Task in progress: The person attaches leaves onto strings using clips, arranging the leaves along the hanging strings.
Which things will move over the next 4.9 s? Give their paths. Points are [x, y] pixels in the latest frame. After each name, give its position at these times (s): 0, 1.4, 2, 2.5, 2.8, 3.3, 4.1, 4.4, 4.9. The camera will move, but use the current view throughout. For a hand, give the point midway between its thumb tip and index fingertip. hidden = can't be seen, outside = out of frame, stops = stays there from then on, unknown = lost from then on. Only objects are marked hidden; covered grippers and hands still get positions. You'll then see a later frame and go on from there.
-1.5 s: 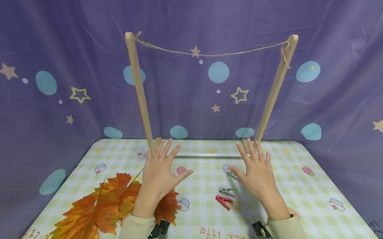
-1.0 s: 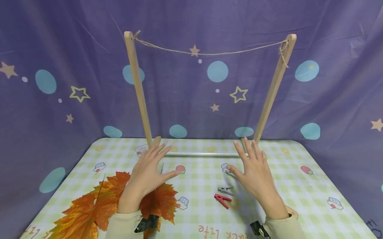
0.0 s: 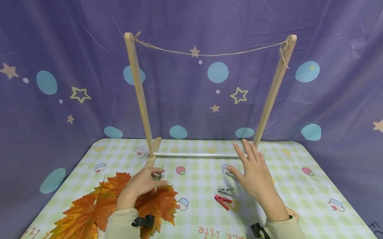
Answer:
orange maple leaf: [157, 203] [158, 201] [160, 195] [163, 188] [163, 186] stops
left hand: [163, 177] [159, 174] [159, 163] [161, 158] stops

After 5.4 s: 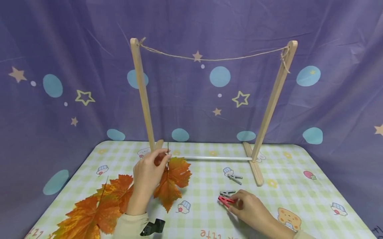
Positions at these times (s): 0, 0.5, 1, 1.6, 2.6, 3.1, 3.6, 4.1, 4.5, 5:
orange maple leaf: [171, 180] [167, 172] [165, 160] [162, 150] [162, 125] [165, 120] [166, 116] [168, 113] stops
red clothespin: [226, 200] [226, 195] [217, 180] [209, 161] [199, 128] [193, 107] [189, 89] [187, 73] [183, 64] [175, 49]
left hand: [166, 153] [162, 147] [162, 138] [161, 124] [159, 98] [159, 90] [160, 86] [162, 83] stops
right hand: [224, 206] [224, 196] [214, 180] [206, 160] [196, 125] [190, 106] [185, 85] [183, 70] [180, 59] [173, 41]

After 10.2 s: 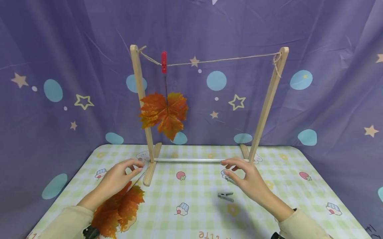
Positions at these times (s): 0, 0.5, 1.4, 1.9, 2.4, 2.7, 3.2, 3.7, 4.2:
orange maple leaf: [126, 201] [126, 201] [126, 201] [125, 199] [127, 197] [129, 195] [135, 187] [147, 183] [165, 174]
left hand: [140, 167] [136, 173] [136, 177] [136, 179] [139, 176] [138, 170] [141, 158] [150, 154] [163, 147]
right hand: [218, 168] [221, 179] [227, 195] stops

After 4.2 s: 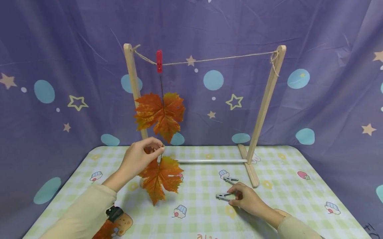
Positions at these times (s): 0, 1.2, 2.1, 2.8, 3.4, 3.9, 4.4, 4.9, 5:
orange maple leaf: [160, 177] [201, 152] [204, 126] [199, 117] [201, 115] [203, 114] [202, 112] stops
gray clothespin: [224, 197] [224, 197] [224, 196] [224, 195] [228, 181] [231, 161] [232, 136] [225, 116] [223, 113]
left hand: [160, 149] [200, 124] [201, 99] [197, 91] [198, 85] [199, 84] [196, 82] [194, 80] [194, 80]
right hand: [224, 198] [224, 198] [223, 199] [224, 195] [228, 180] [230, 158] [231, 132] [225, 112] [224, 109]

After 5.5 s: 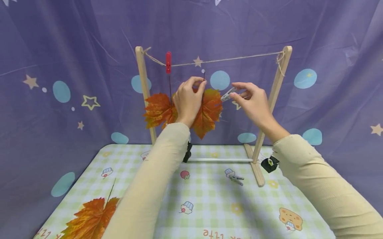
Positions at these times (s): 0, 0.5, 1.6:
gray clothespin: [228, 95] [220, 73] [209, 55]
right hand: [226, 89] [219, 68] [209, 46]

